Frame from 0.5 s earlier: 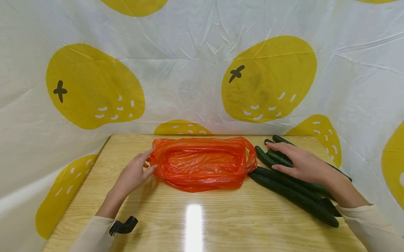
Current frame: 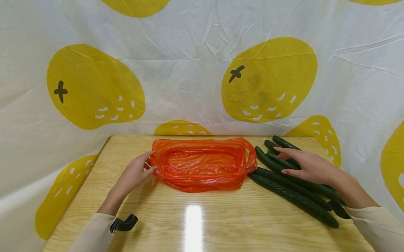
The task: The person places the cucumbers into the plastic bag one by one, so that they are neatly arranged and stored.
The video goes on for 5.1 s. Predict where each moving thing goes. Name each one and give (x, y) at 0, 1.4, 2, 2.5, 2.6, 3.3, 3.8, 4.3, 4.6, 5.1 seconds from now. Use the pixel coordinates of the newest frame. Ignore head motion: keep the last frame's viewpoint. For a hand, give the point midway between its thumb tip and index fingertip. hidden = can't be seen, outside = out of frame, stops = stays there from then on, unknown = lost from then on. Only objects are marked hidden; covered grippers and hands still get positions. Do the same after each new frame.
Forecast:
straight dark green cucumber: (295, 197) (295, 197) (295, 197) (292, 200) (292, 201) (291, 203) (290, 203) (289, 197) (285, 189) (273, 175)
right hand: (282, 161) (282, 185) (281, 191) (281, 195) (281, 195) (284, 201) (285, 201) (284, 195) (281, 187) (271, 174)

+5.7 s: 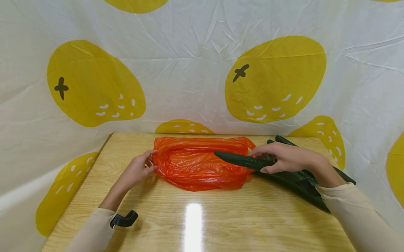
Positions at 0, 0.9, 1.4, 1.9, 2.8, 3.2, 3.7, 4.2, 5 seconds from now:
straight dark green cucumber: (259, 165) (233, 156) (217, 153) (206, 154) (202, 161) (203, 165) (201, 169) (202, 174) (203, 174)
right hand: (258, 165) (236, 157) (221, 155) (211, 156) (204, 161) (203, 166) (200, 170) (200, 175) (217, 171)

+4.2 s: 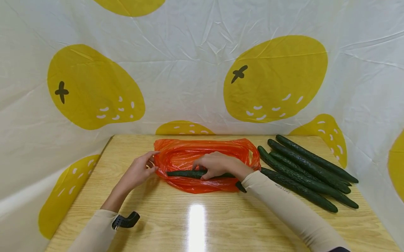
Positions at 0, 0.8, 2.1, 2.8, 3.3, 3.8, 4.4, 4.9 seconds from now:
right hand: (200, 176) (217, 172) (259, 175) (281, 177) (287, 182) stops

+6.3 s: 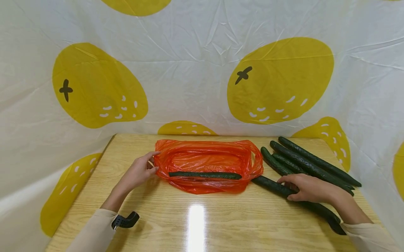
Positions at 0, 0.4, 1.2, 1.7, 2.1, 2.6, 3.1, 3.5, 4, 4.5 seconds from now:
curved dark green cucumber: (298, 197) (297, 197) (298, 196) (304, 195) (307, 187) (308, 174) (300, 165) (285, 158) (268, 151) (254, 149)
right hand: (287, 193) (287, 194) (287, 191) (293, 189) (301, 182) (305, 173) (293, 164) (279, 157) (262, 152) (251, 148)

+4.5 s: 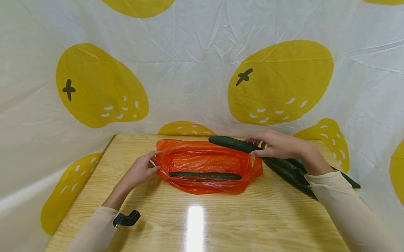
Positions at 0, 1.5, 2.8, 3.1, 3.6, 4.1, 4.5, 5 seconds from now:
curved dark green cucumber: (254, 150) (223, 149) (213, 155) (213, 157) (209, 161) (207, 164) (205, 166) (203, 168)
right hand: (251, 149) (226, 151) (215, 156) (214, 158) (208, 162) (204, 165) (201, 167) (199, 169)

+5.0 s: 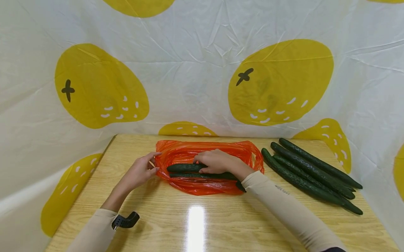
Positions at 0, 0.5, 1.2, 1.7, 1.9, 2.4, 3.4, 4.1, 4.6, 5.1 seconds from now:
right hand: (199, 169) (201, 169) (205, 170) (208, 167) (212, 165) (227, 163) (255, 160) (270, 164) (282, 165) (291, 172)

